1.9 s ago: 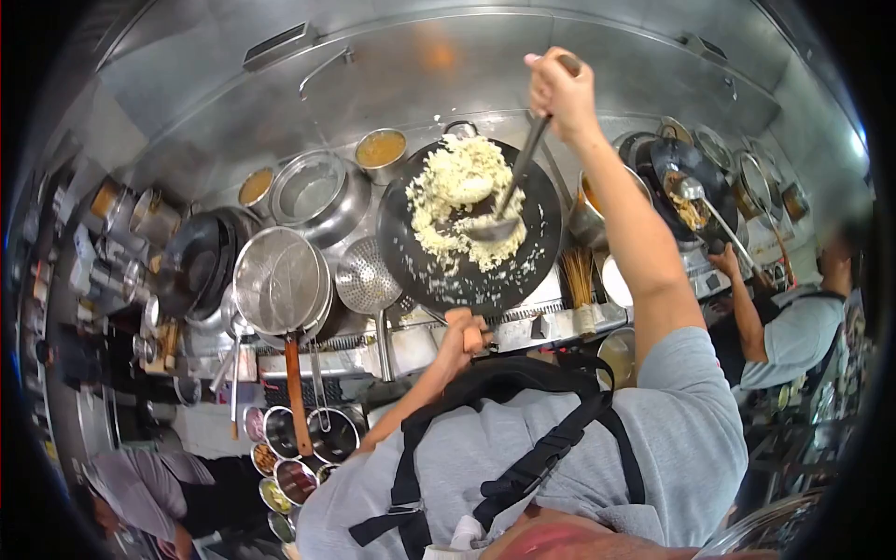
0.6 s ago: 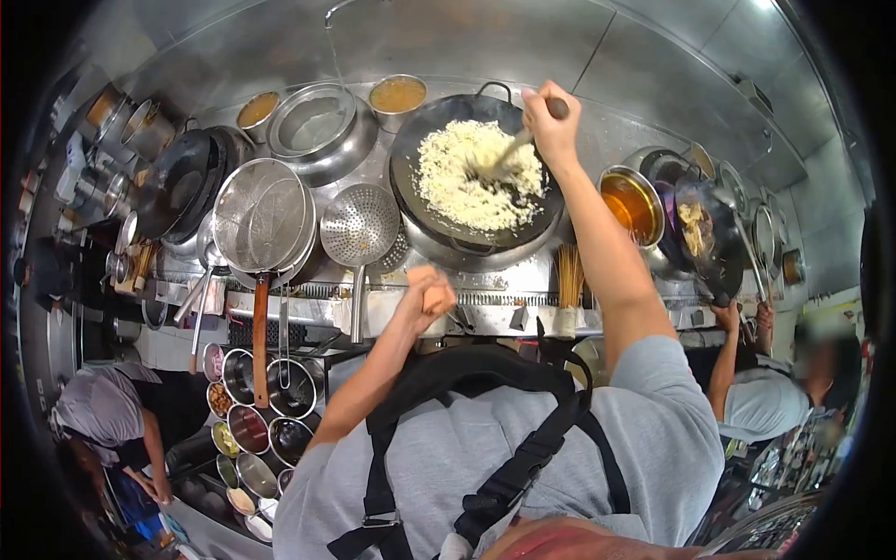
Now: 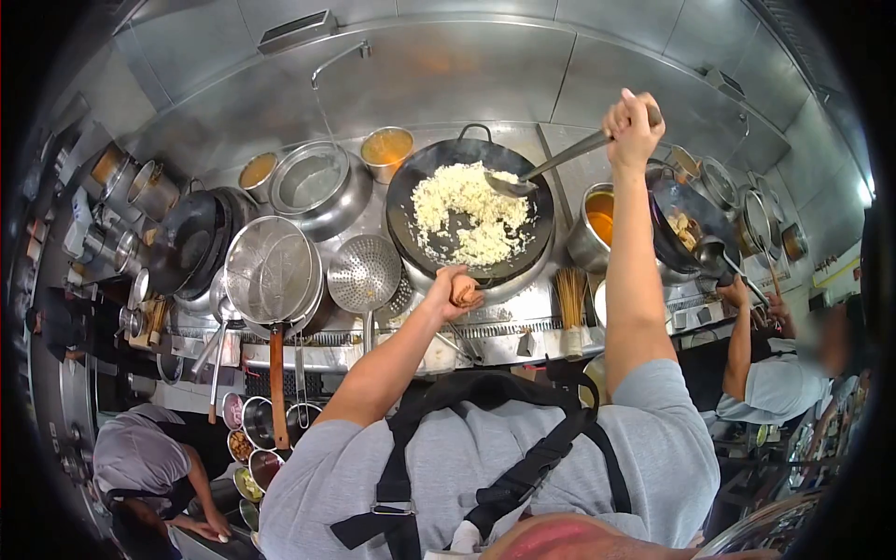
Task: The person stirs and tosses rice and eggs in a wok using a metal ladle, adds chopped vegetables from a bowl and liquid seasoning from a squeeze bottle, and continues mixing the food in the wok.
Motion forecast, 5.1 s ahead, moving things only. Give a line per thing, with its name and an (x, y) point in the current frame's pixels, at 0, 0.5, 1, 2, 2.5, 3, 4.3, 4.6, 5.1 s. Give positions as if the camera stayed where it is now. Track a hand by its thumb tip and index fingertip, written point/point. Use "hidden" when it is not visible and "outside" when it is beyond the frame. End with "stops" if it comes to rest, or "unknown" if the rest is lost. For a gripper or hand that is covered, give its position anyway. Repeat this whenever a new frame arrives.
black wok: (470, 213) (483, 237) (477, 236) (475, 233) (471, 233) (476, 239) (467, 211) stops
metal ladle with wooden handle: (560, 157) (507, 193) (505, 198) (487, 191) (491, 175) (503, 174) (484, 194) (507, 205) (498, 270)
folded orange cloth: (463, 290) (468, 323) (465, 314) (453, 321) (452, 331) (457, 344) (461, 285) (456, 321) (428, 392)
left hand: (464, 268)/(469, 278) (469, 301)/(472, 306) (464, 293)/(466, 302) (451, 300)/(454, 311) (452, 313)/(458, 316) (458, 325)/(467, 331) (463, 273)/(466, 276) (460, 306)/(472, 316) (431, 374)/(443, 386)
right hand: (625, 92)/(633, 119) (549, 51)/(574, 83) (504, 81)/(518, 107) (502, 103)/(507, 119) (513, 100)/(515, 115) (525, 105)/(540, 128) (479, 123)/(495, 142) (502, 141)/(523, 165) (530, 390)/(533, 376)

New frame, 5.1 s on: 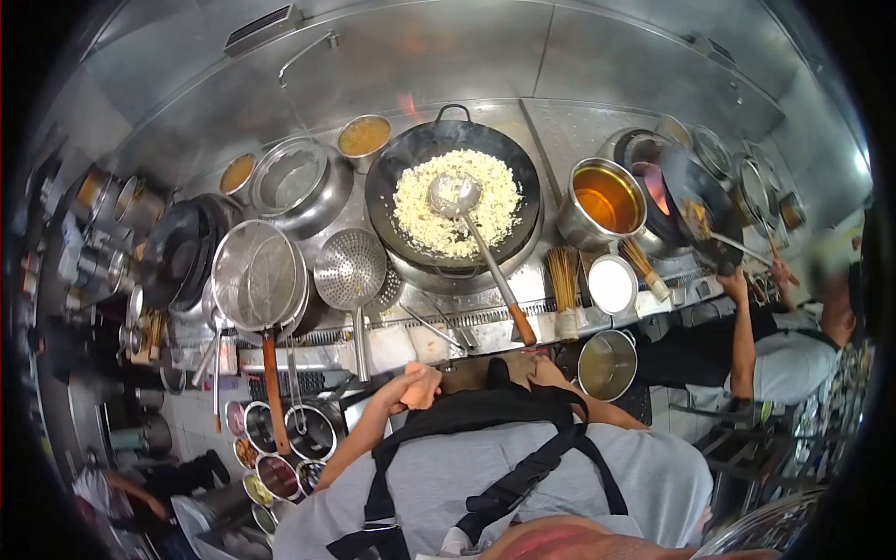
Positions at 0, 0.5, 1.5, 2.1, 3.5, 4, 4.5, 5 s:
black wok: (452, 193) (452, 193) (452, 193) (450, 224) (444, 222) (446, 221) (453, 210) (452, 194)
metal ladle with wooden handle: (484, 255) (484, 255) (525, 262) (524, 308) (523, 327) (524, 312) (487, 272) (481, 225)
folded orange cloth: (421, 386) (433, 405) (431, 318) (447, 337) (428, 332) (431, 332) (439, 310) (450, 279)
left hand: (423, 369)/(436, 379) (434, 399)/(442, 394) (436, 308)/(442, 306) (441, 308)/(444, 314) (427, 305)/(428, 306) (425, 313)/(429, 317) (432, 285)/(440, 291) (450, 265)/(453, 268)
right hand: (527, 375)/(529, 361) (533, 379)/(535, 360) (600, 306)/(582, 281) (599, 388)/(591, 353) (592, 395)/(585, 362) (583, 387)/(574, 357) (530, 369)/(531, 333) (513, 280)/(509, 255)

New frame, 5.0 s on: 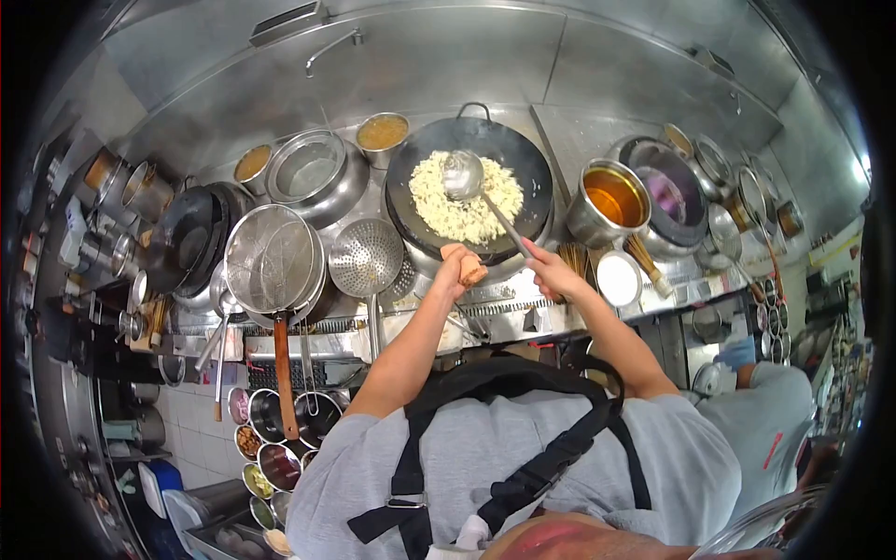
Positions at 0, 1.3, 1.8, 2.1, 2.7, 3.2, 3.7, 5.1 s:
black wok: (469, 188) (472, 190) (474, 213) (473, 199) (468, 203) (467, 196) stops
metal ladle with wooden handle: (498, 216) (544, 250) (537, 236) (548, 283) (524, 256) (513, 221) (516, 191) hidden
folded orange cloth: (468, 266) (469, 270) (468, 324) (457, 286) (453, 297) (470, 333) (461, 404) outside
left hand: (468, 252)/(471, 255) (465, 251)/(472, 258) (462, 304)/(464, 309) (453, 263)/(454, 267) (451, 275)/(450, 274) (470, 316)/(480, 322) (453, 392)/(469, 389) outside
right hand: (531, 263)/(527, 241) (587, 318)/(586, 288) (581, 301)/(567, 270) (604, 359)/(595, 328) (554, 356)/(562, 319) (547, 264)/(540, 247) (559, 246)/(547, 221) outside

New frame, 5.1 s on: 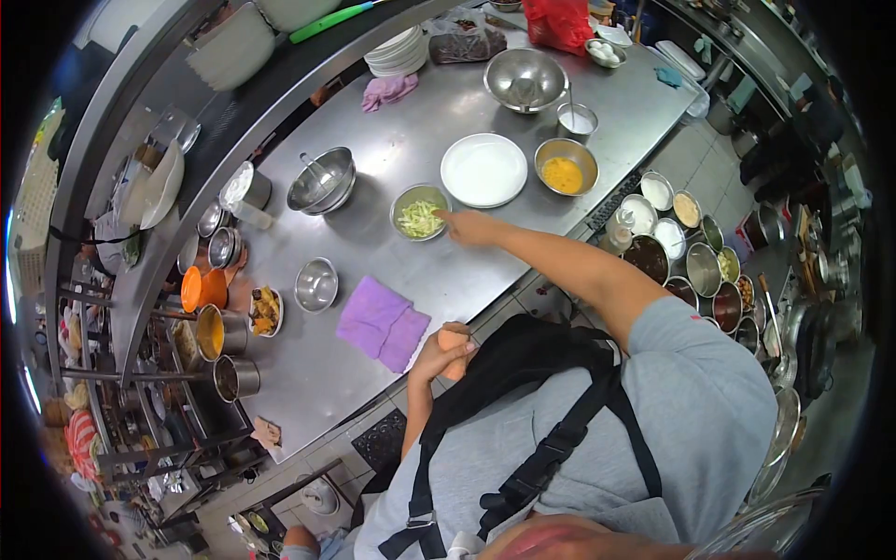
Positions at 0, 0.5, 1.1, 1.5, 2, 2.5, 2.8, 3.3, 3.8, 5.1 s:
folded orange cloth: (452, 353) (461, 326) (668, 359) (704, 439) (705, 441) (612, 374) (520, 329) (547, 293) (579, 331) (544, 319)
small steel vegetable bowl: (420, 213) (529, 267) (763, 516) hidden hidden (599, 313) (504, 235) (504, 235) hidden hidden
squeeze bottle of seasoning: (617, 235) (617, 235) (617, 235) (617, 235) (617, 235) (617, 235) (617, 235) (633, 254) (746, 451) (698, 548)
left hand: (473, 347)/(464, 333) (483, 327)/(477, 301) (671, 380)/(676, 358) (696, 458)/(704, 438) (699, 463)/(704, 444) (614, 405)/(629, 371) (536, 353)/(542, 321) (559, 317)/(565, 293) (592, 348)/(589, 341) (563, 331)/(554, 331)
right hand: (452, 234)/(438, 216) (543, 294)/(541, 287) (722, 505)/(724, 503) outside outside/(730, 555) (586, 332)/(585, 320) (594, 270)/(605, 253) (624, 257)/(650, 242) (747, 448)/(762, 439) (695, 548)/(708, 549)

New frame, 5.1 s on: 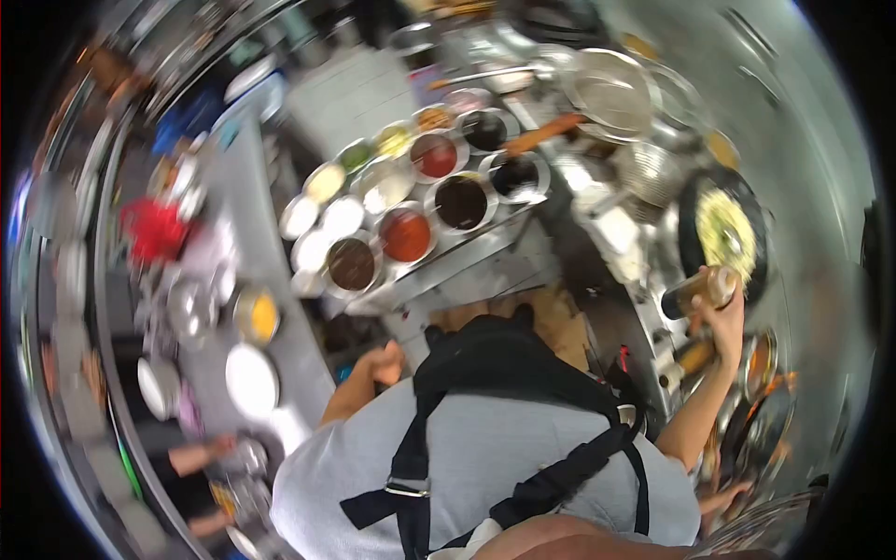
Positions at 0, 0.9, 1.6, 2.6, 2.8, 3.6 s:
metal ladle with wooden handle: (714, 288) (714, 288) (730, 283) (736, 316) (739, 307) (742, 295)
folded orange cloth: (388, 368) (339, 411) (520, 311) (690, 280) (700, 267) (688, 267)
squeeze bottle of seasoning: (700, 293) (294, 315) (377, 331) hidden hidden hidden
left hand: (404, 352)/(404, 360) (347, 412)/(351, 398) (531, 314)/(532, 296) (707, 268)/(704, 268) (707, 256)/(706, 259) (699, 255)/(696, 258)
right hand: (696, 300)/(714, 269) (320, 317)/(303, 283) (695, 319)/(718, 307) (718, 396)/(726, 374) (724, 371)/(732, 351) (719, 345)/(734, 328)

